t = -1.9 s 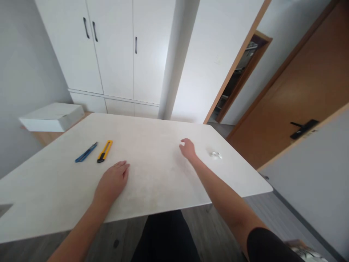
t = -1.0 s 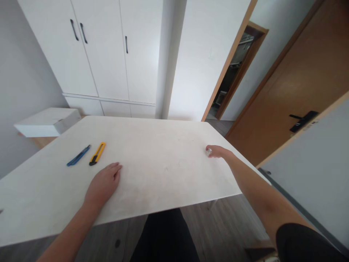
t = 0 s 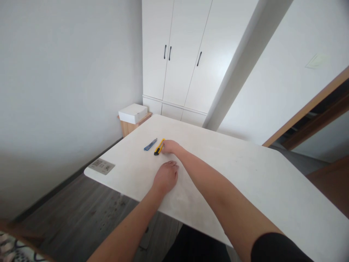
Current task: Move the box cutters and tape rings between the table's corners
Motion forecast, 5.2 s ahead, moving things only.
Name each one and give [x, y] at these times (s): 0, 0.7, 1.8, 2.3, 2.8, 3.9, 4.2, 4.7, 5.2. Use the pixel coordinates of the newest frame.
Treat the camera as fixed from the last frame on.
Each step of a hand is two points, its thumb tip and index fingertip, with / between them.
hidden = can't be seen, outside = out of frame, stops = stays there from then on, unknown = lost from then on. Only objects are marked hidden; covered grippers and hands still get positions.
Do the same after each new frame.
right hand: [163, 153]/[163, 148] [150, 159]/[154, 148] [255, 185]/[251, 183] [257, 199]/[258, 189] [257, 198]/[259, 190] stops

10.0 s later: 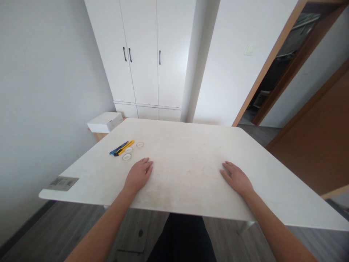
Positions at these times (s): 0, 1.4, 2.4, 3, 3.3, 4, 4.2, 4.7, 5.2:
bunch of clear tape rings: [129, 150] [129, 149] [131, 144] [138, 145] [157, 144] [187, 163] stops
right hand: [222, 170]/[222, 164] [120, 161]/[128, 150] [131, 146]/[130, 140] [141, 148]/[137, 145] [160, 147]/[157, 142] [190, 169]/[183, 161] [192, 166]/[185, 155] [190, 166]/[184, 156] [190, 164]/[184, 159]

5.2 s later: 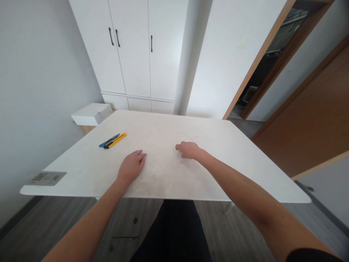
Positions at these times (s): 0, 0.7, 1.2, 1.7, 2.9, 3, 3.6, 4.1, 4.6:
yellow box cutter: [116, 140] [116, 140] [116, 140] [116, 140] [116, 140] [116, 140] [116, 140] [120, 139] [142, 139]
bunch of clear tape rings: [180, 152] [179, 152] [178, 154] [180, 154] [229, 147] stops
right hand: [183, 155]/[177, 150] [183, 156]/[177, 152] [182, 158]/[175, 152] [182, 157]/[177, 152] [209, 148]/[208, 144] [199, 155]/[198, 151] [163, 149]/[162, 151] [109, 145]/[110, 145] [146, 141]/[147, 140]

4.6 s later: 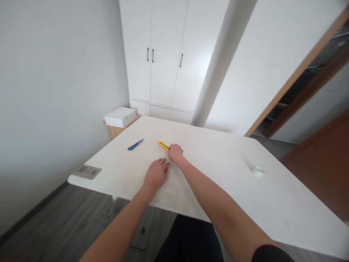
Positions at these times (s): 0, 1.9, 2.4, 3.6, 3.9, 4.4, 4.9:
blue box cutter: [135, 145] [138, 143] [221, 171] [277, 196] stops
yellow box cutter: [165, 147] [262, 184] stops
right hand: [170, 150]/[169, 149] [141, 146]/[141, 144] [228, 175]/[219, 170] [204, 179]/[205, 168] unknown

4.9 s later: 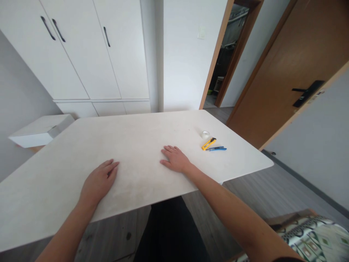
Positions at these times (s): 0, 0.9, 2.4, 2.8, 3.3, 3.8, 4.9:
blue box cutter: [217, 148] [217, 148] [209, 143] [210, 140] [203, 128] [182, 120] [99, 141]
yellow box cutter: [209, 143] [209, 143] [208, 145] [211, 144] [203, 132] [185, 122] [109, 143]
right hand: [161, 161]/[161, 151] [160, 161]/[161, 151] [213, 144]/[208, 144] [212, 145]/[210, 142] [201, 137]/[204, 132] [183, 129]/[186, 125] [108, 151]/[108, 145]

